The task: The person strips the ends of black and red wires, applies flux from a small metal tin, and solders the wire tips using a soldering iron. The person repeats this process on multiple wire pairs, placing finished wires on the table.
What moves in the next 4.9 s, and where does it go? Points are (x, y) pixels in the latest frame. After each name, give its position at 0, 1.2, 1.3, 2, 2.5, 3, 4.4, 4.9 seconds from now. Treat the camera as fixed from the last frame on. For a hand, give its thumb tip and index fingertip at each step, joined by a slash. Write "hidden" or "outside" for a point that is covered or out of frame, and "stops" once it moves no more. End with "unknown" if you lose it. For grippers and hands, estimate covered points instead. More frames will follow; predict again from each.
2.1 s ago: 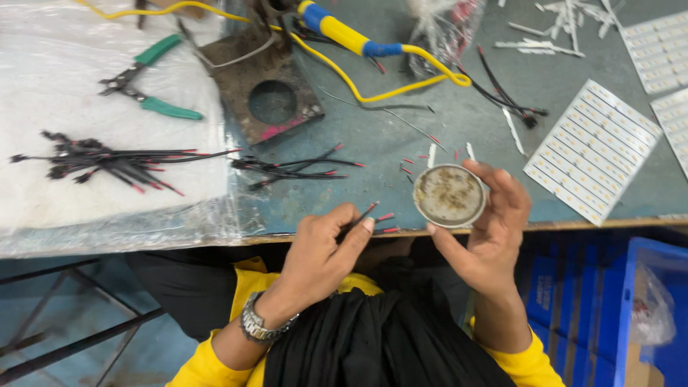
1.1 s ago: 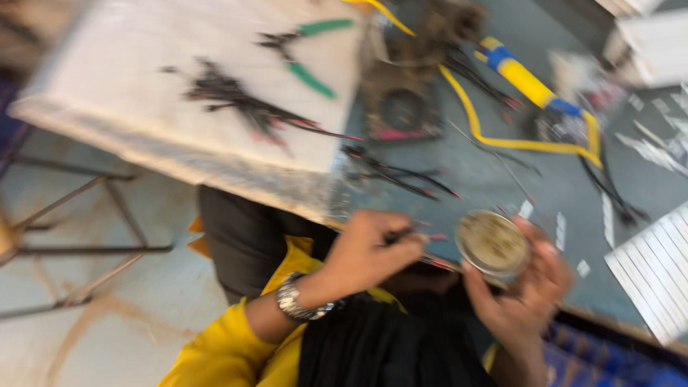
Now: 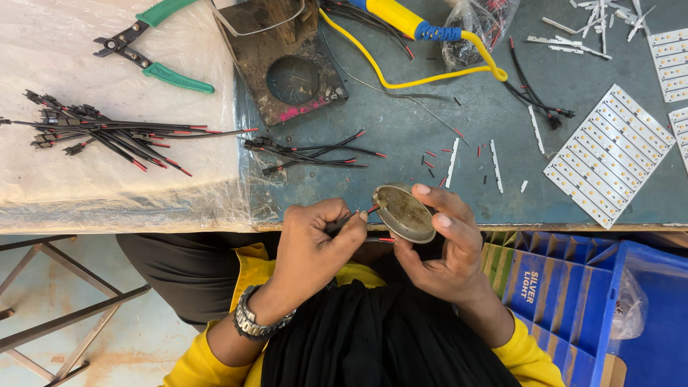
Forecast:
small round metal flux tin: (405, 213) (412, 208) (412, 208) (414, 208) (445, 193) (421, 211) (411, 216) (412, 215)
bunch of black and red wires: (346, 226) (348, 226) (348, 227) (348, 226) (362, 223) (356, 233) stops
left hand: (363, 214)/(335, 239) (361, 217)/(334, 239) (362, 218)/(335, 239) (362, 217)/(331, 239) (371, 218)/(353, 234) (365, 223)/(351, 256) stops
right hand: (397, 231)/(437, 215) (401, 225)/(448, 207) (403, 224)/(448, 207) (404, 224)/(449, 207) (427, 212)/(491, 189) (414, 229)/(458, 210) (404, 231)/(444, 220) (407, 230)/(445, 218)

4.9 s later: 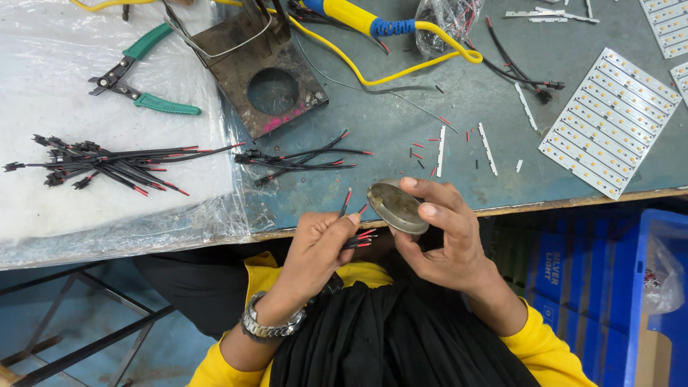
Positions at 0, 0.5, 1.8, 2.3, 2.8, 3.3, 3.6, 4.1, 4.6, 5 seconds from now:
bunch of black and red wires: (347, 233) (356, 239) (365, 241) (352, 243) (352, 236) (352, 235) (352, 235) (353, 233) (354, 244) (355, 244)
left hand: (352, 216)/(343, 254) (362, 223)/(353, 259) (369, 223)/(356, 257) (356, 225)/(348, 260) (357, 218)/(351, 251) (356, 215)/(353, 250) (357, 215)/(352, 251) (356, 214)/(352, 249) (367, 229)/(348, 266) (373, 229)/(348, 269)
right hand: (398, 224)/(424, 208) (396, 227)/(423, 215) (396, 233)/(426, 221) (399, 230)/(440, 209) (397, 235)/(445, 209) (397, 235)/(445, 209) (396, 235)/(445, 208) (398, 234)/(442, 207) (403, 230)/(453, 204) (403, 233)/(453, 209)

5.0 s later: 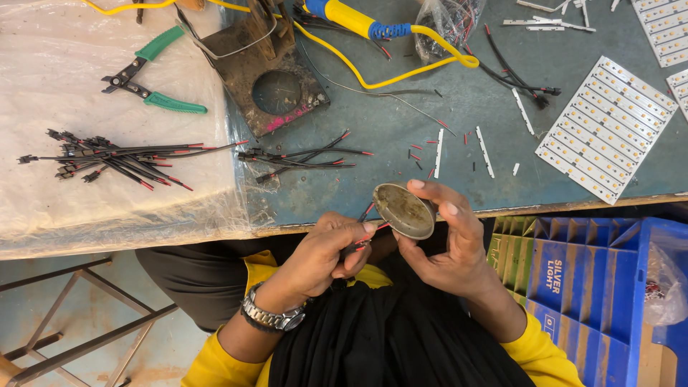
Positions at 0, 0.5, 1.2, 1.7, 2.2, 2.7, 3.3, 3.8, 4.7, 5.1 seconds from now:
small round metal flux tin: (404, 211) (403, 211) (403, 212) (403, 210) (404, 212) (402, 214) (407, 206) (407, 208) (415, 196) (457, 159)
bunch of black and red wires: (351, 240) (350, 238) (351, 236) (352, 236) (355, 237) (354, 232) (357, 233) (360, 239) (345, 242) (323, 236)
left hand: (370, 226)/(344, 264) (366, 220)/(344, 258) (369, 217)/(346, 256) (370, 220)/(346, 257) (372, 223)/(355, 253) (372, 219)/(352, 250) (372, 222)/(351, 252) (374, 229)/(351, 257) (363, 237)/(327, 263) (328, 221)/(309, 250)
right hand: (399, 231)/(446, 205) (398, 231)/(444, 205) (400, 233)/(443, 205) (400, 230)/(443, 203) (400, 232)/(443, 205) (399, 233)/(440, 205) (404, 229)/(453, 198) (402, 233)/(454, 196) (403, 223)/(456, 176) (437, 187)/(492, 120)

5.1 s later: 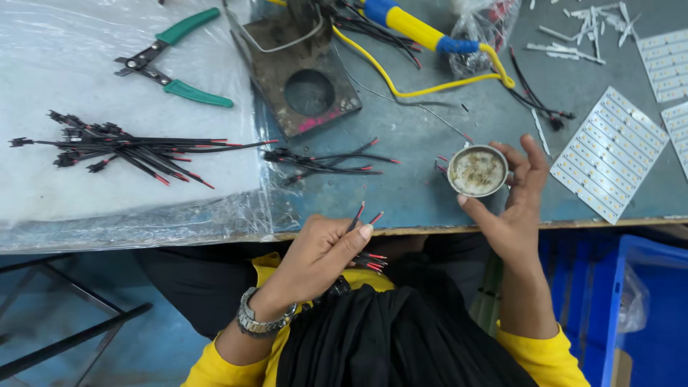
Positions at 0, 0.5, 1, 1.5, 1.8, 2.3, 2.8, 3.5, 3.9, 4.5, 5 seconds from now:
small round metal flux tin: (477, 172) (462, 162) stops
bunch of black and red wires: (358, 244) (291, 192) (277, 209) (332, 189) (383, 178) (379, 175) (378, 175) (374, 181) (374, 181) (379, 180) (381, 177)
yellow and blue soldering iron: (403, 23) (403, 23) outside (531, 172) (525, 176) (515, 174) stops
left hand: (366, 229)/(340, 257) (291, 192)/(305, 196) (294, 210)/(294, 214) (348, 196)/(351, 201) (396, 182)/(396, 192) (394, 176)/(394, 185) (395, 177)/(398, 181) (394, 182)/(393, 189) stops
right hand: (461, 199)/(525, 139) (439, 144)/(461, 74) outside (580, 165)/(543, 158) (560, 167)/(526, 164) (549, 163)/(514, 161) stops

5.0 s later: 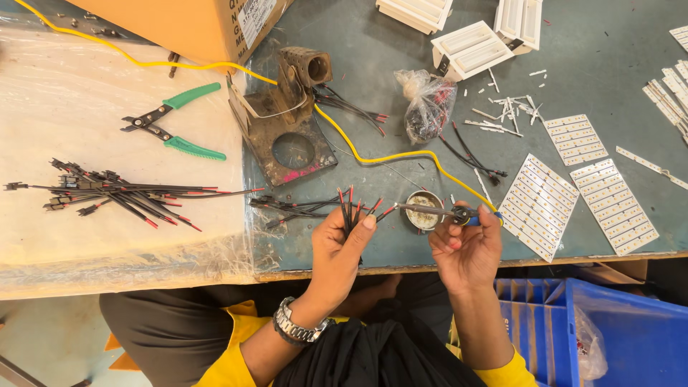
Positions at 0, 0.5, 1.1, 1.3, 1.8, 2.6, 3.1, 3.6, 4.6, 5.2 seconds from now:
left hand: (370, 222)/(369, 230) (369, 221)/(369, 231) (369, 220)/(369, 234) (369, 221)/(370, 234) (373, 225)/(374, 237) (375, 225)/(371, 239) (376, 227)/(372, 244) (377, 228)/(373, 245) (360, 222)/(356, 222) (366, 221)/(364, 224)
right hand: (487, 208)/(461, 208) (485, 208)/(460, 209) (484, 208)/(459, 209) (487, 207)/(462, 209) (483, 208)/(457, 207) (482, 207)/(458, 208) (482, 207)/(457, 208) (483, 208)/(459, 208) (501, 213)/(476, 208) (490, 217)/(464, 213)

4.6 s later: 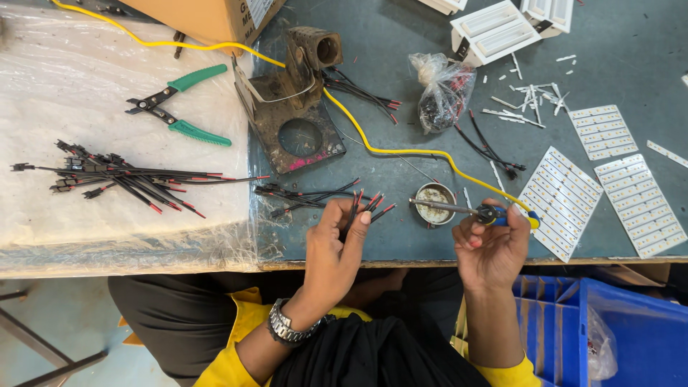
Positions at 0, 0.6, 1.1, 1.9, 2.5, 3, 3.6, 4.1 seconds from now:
yellow and blue soldering iron: (486, 215) (474, 218) stops
left hand: (366, 214)/(362, 213) (373, 212)/(370, 216) (369, 211)/(374, 209) (383, 218)/(381, 211) (385, 216)/(383, 209) (386, 219)/(385, 213) stops
right hand: (517, 209)/(490, 203) (504, 212)/(477, 207) (504, 212)/(477, 206) (496, 209)/(470, 212) (495, 209)/(470, 214) (499, 208)/(472, 206) (497, 209)/(473, 215) (498, 208)/(471, 209)

